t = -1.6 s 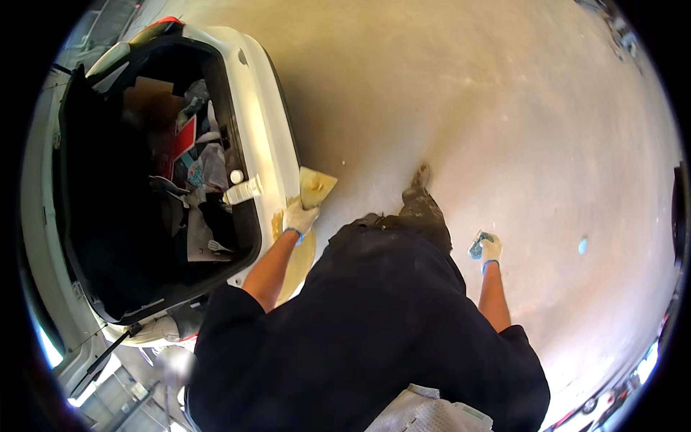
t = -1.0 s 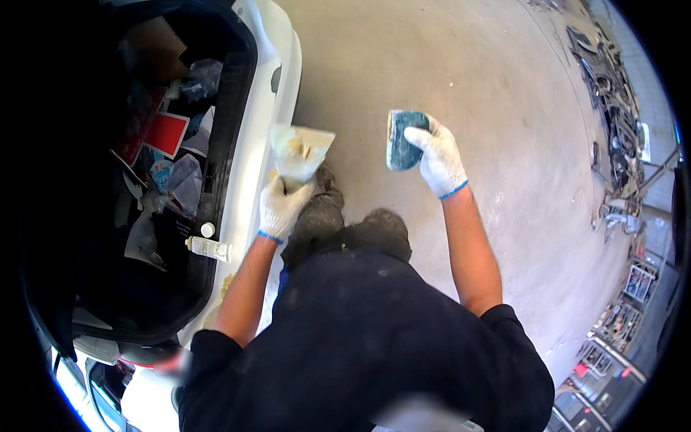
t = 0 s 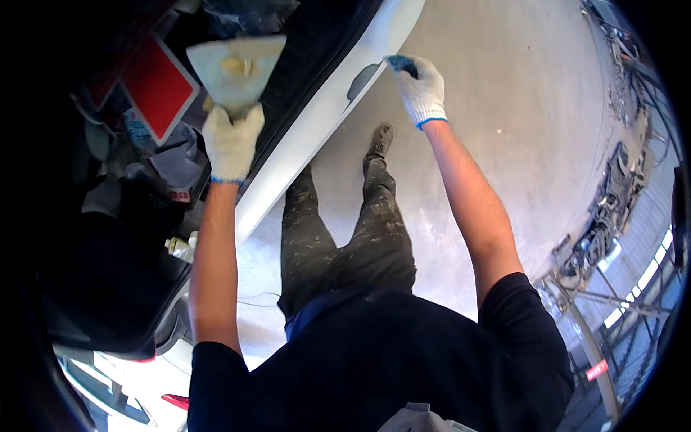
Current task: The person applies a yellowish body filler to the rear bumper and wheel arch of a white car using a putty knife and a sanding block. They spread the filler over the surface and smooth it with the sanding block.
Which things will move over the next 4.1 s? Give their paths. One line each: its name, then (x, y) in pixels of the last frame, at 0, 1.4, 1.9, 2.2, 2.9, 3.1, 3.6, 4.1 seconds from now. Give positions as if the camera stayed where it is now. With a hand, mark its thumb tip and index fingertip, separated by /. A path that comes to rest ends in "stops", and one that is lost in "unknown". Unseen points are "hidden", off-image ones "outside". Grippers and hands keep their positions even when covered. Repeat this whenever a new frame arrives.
putty knife with yellow filler: (235, 80) (236, 52) stops
blue rubber sanding block: (401, 66) (389, 76) (401, 75) (403, 67) (396, 97) (410, 67) (363, 96) (416, 70)
left hand: (258, 107)/(243, 109) (256, 60)/(243, 52) (258, 59)/(239, 50) (256, 61)/(241, 56) (255, 61)/(237, 53) (257, 61)/(239, 52) (258, 60)/(239, 51) (263, 56)/(245, 48)
right hand: (404, 71)/(400, 60) (390, 85)/(386, 70) (397, 87)/(393, 70) (400, 73)/(396, 57) (389, 109)/(384, 90) (401, 71)/(397, 53) (367, 108)/(361, 89) (406, 70)/(400, 53)

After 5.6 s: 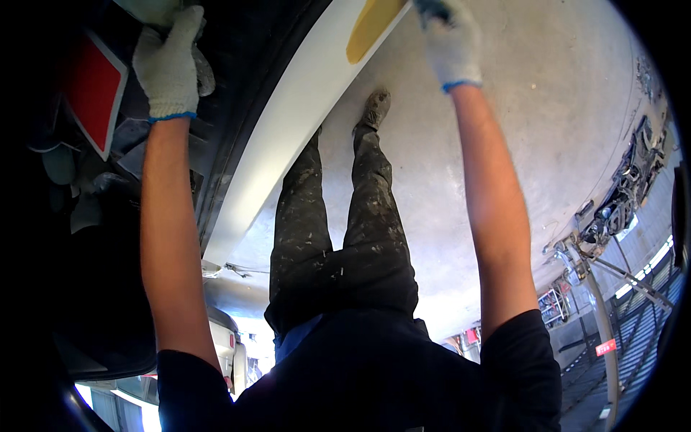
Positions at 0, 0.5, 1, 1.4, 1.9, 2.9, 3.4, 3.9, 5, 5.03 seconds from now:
putty knife with yellow filler: (154, 15) (201, 178) outside outside (267, 424) (379, 423) (643, 263) hidden hidden hidden
blue rubber sanding block: (432, 11) (512, 206) hidden hidden outside outside (595, 256) hidden hidden hidden
rectangular metal filler spreader: hidden (255, 146) (509, 423) hidden hidden (463, 398) (653, 225) hidden hidden hidden
left hand: (188, 15)/(185, 19) (259, 214)/(248, 203) outside/(406, 423) outside (306, 421)/(286, 402) (414, 409)/(404, 382) (599, 331)/(612, 259) unknown
right hand: (418, 34)/(406, 17) (510, 213)/(507, 178) unknown

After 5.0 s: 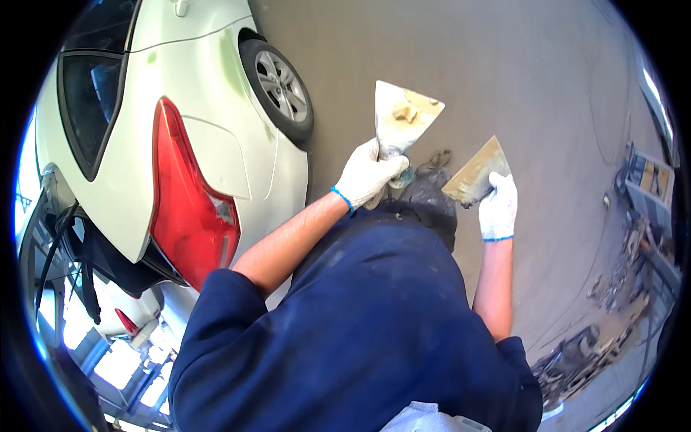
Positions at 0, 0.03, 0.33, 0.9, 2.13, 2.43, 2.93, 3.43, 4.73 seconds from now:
putty knife with yellow filler: (401, 123) (399, 118) (367, 80) (325, 59) (336, 16) (343, 69) (352, 50) (306, 38) (252, 11)
blue rubber sanding block: (402, 177) (401, 172) (396, 122) (377, 84) (374, 7) (382, 47) (388, 22) (348, 4) outside
rectangular metal filler spreader: (477, 173) (478, 168) (464, 93) (392, 10) outside (322, 41) (329, 22) (281, 13) hidden
white car rear side door: (173, 19) (173, 19) (173, 19) (173, 19) (173, 19) outside outside outside hidden
left hand: (406, 157)/(403, 150) (405, 151)/(402, 143) (391, 107)/(385, 96) (370, 81)/(359, 73) (378, 4)/(367, 6) (384, 46)/(372, 54) (399, 33)/(390, 46) (345, 1)/(335, 14) outside
right hand: (494, 172)/(494, 155) (494, 165)/(493, 148) (474, 79)/(467, 65) (407, 10)/(378, 1) outside outside outside outside outside

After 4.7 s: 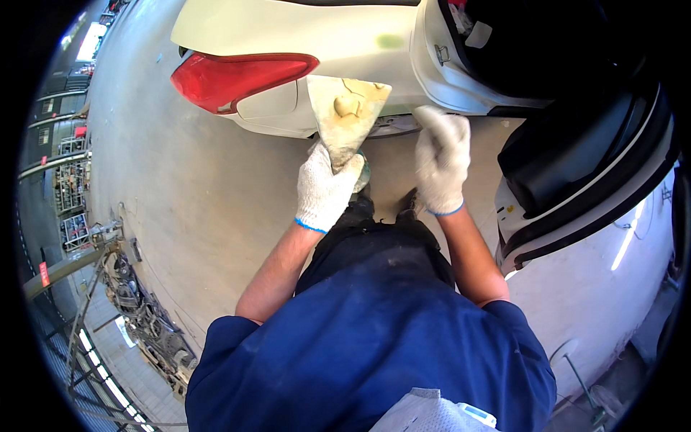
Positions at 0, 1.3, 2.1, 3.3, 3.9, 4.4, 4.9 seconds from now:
putty knife with yellow filler: (344, 119) (312, 143) (321, 144) (328, 146) stops
blue rubber sanding block: (361, 174) (317, 182) (322, 181) (326, 183) stops
rectangular metal filler spreader: hidden (405, 44) (412, 64) (414, 47) (397, 61) (393, 41) (400, 47)
left hand: (357, 158)/(352, 145) (315, 175)/(314, 163) (319, 175)/(323, 163) (325, 175)/(328, 165) stops
right hand: (424, 132)/(423, 110) (411, 56)/(382, 36) (406, 76)/(379, 57) (405, 56)/(380, 38) (385, 70)/(361, 51) (402, 53)/(381, 33) (402, 59)/(376, 43)

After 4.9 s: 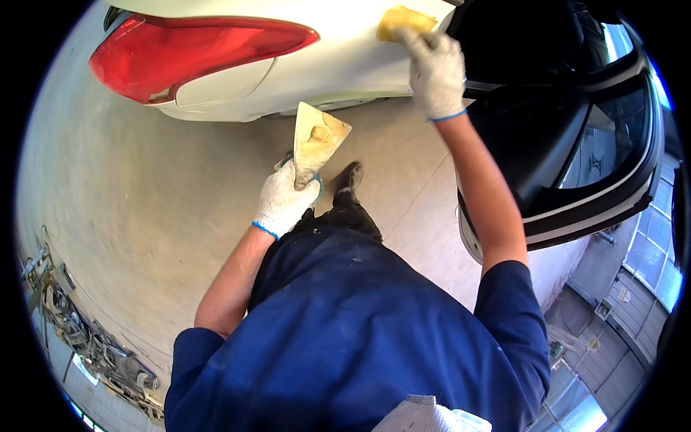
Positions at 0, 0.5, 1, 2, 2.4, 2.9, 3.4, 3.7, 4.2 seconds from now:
rectangular metal filler spreader: (423, 41) (428, 47) (424, 47) (418, 83) (410, 42) (469, 47) (408, 71) (403, 40) (467, 47)
right hand: (419, 53)/(398, 29) (420, 58)/(405, 36) (417, 58)/(401, 35) (430, 73)/(430, 61) (428, 39)/(432, 31) (467, 38)/(464, 28) (428, 66)/(428, 54) (428, 37)/(426, 26) (467, 32)/(465, 22)

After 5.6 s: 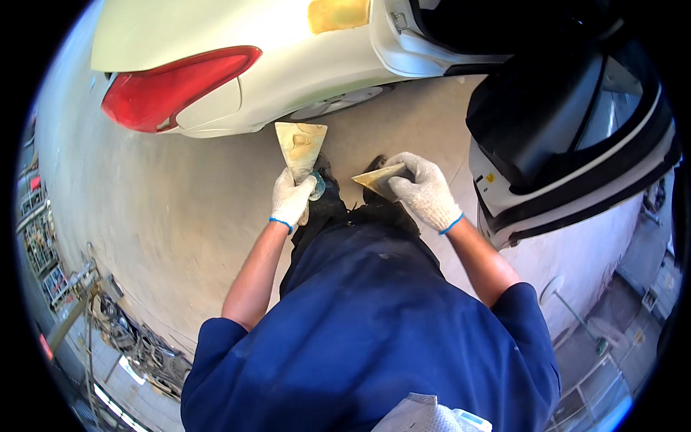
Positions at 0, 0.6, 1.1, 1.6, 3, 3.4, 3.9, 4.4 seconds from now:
putty knife with yellow filler: (300, 149) (292, 154) (294, 159) (281, 170) (340, 134) (350, 137) stops
blue rubber sanding block: (316, 187) (313, 184) (308, 187) (298, 195) (326, 135) (335, 135) stops
rectangular metal filler spreader: (380, 180) (371, 150) (354, 164) (356, 153) (312, 86) (322, 77) (337, 78) (324, 77)
left hand: (314, 177)/(312, 167) (309, 178)/(304, 170) (305, 182)/(304, 173) (295, 188)/(292, 183) (333, 148)/(334, 141) (340, 148)/(339, 144) stops
right hand: (395, 180)/(388, 170) (380, 147)/(374, 138) (356, 162)/(354, 153) (357, 151)/(356, 144) (319, 96)/(301, 94) (332, 84)/(309, 81) (342, 87)/(325, 84) (329, 82)/(308, 81)

